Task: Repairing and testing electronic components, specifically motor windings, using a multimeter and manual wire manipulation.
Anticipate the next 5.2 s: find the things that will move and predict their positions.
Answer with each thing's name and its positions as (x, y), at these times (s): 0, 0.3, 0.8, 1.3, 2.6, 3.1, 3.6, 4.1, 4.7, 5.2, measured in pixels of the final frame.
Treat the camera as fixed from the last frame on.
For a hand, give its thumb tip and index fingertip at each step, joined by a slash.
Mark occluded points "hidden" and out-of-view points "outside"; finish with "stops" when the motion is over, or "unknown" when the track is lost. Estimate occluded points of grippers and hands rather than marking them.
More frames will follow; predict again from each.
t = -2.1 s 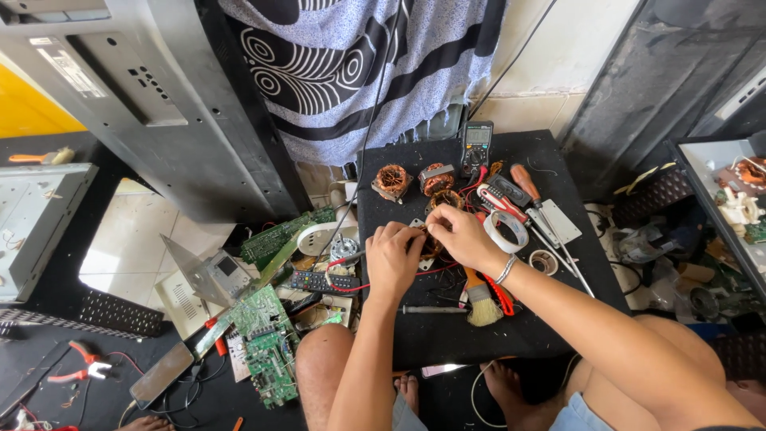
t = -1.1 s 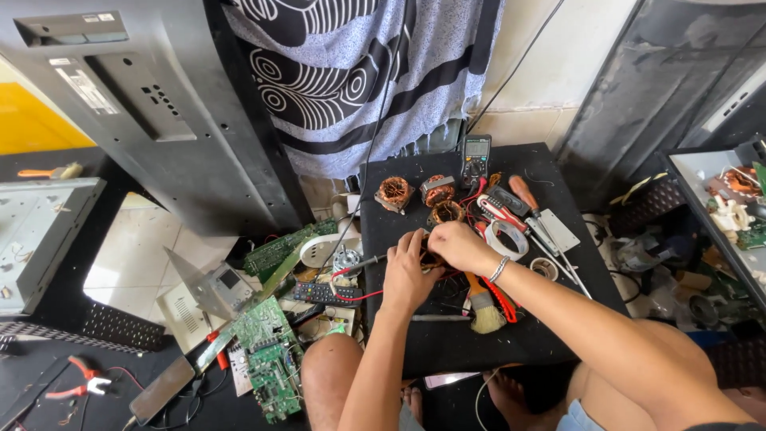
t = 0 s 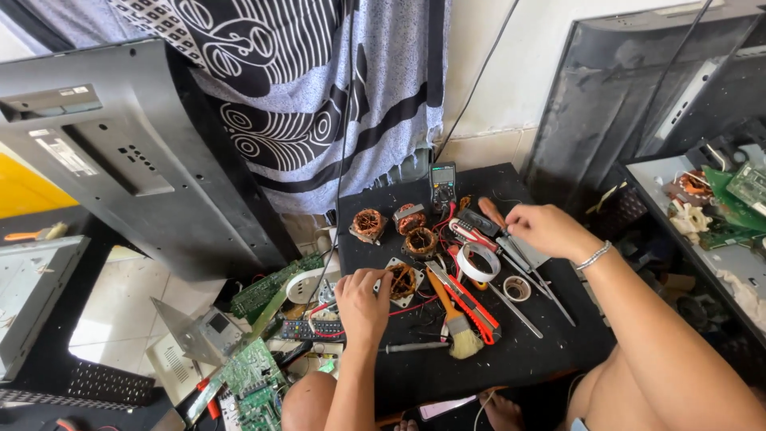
copper-wound motor stator: (401, 281) (401, 279) (395, 276) (397, 281) (377, 280) (391, 276) stops
red utility knife: (467, 302) (467, 302) (449, 293) (451, 292) (462, 300) (462, 300) (471, 260) (497, 233) stops
multimeter probe with red lead: (326, 305) (326, 305) (326, 305) (326, 305) (326, 305) (326, 305) (338, 272) (333, 286) (329, 281) (325, 270)
multimeter probe with black lead: (414, 347) (414, 347) (414, 347) (414, 347) (414, 347) (414, 347) (414, 347) (414, 347) (407, 310) (442, 261)
left hand: (392, 272)/(388, 275) (384, 270)/(383, 271) (390, 276)/(389, 274) (418, 303)/(382, 259) (383, 264)/(367, 274) (396, 266)/(377, 273) (347, 280)/(337, 261) (339, 292)/(335, 288) (326, 289)/(334, 259) (332, 264)/(330, 249)
right hand: (517, 228)/(511, 225) (501, 239)/(499, 238) (459, 303)/(474, 302) (457, 303)/(468, 293) (475, 259)/(473, 254) (485, 266)/(492, 273) (480, 282)/(494, 278) (459, 266)/(457, 268) (413, 316)/(408, 309) (443, 255)/(430, 247)

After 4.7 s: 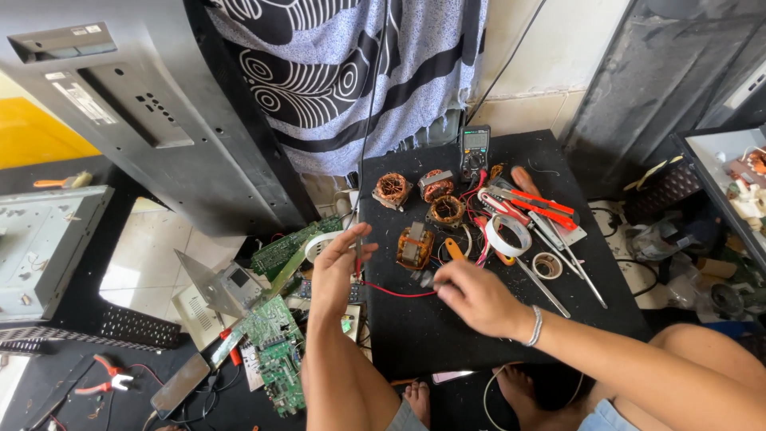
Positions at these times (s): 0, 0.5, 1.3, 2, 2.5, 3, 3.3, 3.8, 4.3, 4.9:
multimeter probe with red lead: (358, 249) (354, 237) (359, 242) (361, 239) (358, 252) (365, 267) (354, 272) (367, 274) (376, 272) (371, 240)
multimeter probe with black lead: (436, 283) (477, 233) (469, 249) (469, 257) (466, 238) (472, 241) (472, 243) (472, 243) (470, 242) (462, 244)
left hand: (351, 256)/(361, 225) (359, 230)/(357, 214) (386, 232)/(375, 231) (390, 232)/(380, 232) (371, 242)/(374, 226) (369, 266)/(378, 247) (368, 273)/(376, 260) (368, 285)/(380, 255) (369, 272)/(386, 250) (374, 246)/(376, 231)
right hand: (442, 289)/(438, 281) (479, 227)/(466, 217) (458, 251)/(459, 238) (457, 256)/(452, 245) (471, 248)/(457, 240) (472, 243)/(463, 232) (471, 242)/(463, 232) (471, 245)/(462, 234) (468, 248)/(459, 236) (468, 253)/(462, 236)

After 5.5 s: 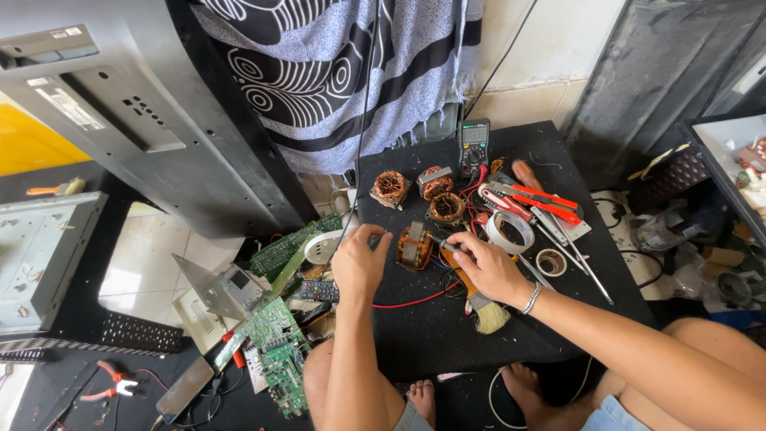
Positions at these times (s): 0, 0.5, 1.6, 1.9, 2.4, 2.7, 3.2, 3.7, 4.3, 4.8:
multimeter probe with red lead: (372, 241) (368, 242) (360, 253) (366, 250) (368, 249) (369, 249) stops
multimeter probe with black lead: (455, 250) (467, 238) (468, 261) stops
right hand: (456, 254)/(448, 240) (477, 226)/(461, 218) (451, 255)/(439, 244) stops

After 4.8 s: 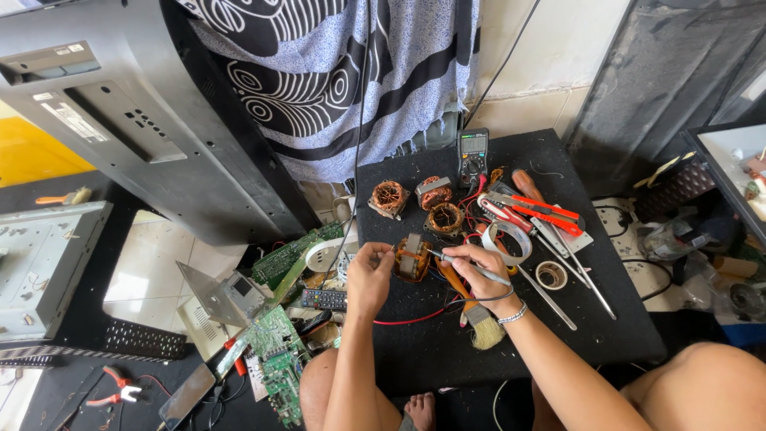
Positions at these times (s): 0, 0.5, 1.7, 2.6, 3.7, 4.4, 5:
multimeter probe with red lead: (376, 259) (391, 258) stops
left hand: (390, 258)/(393, 252) (413, 260)/(394, 253) stops

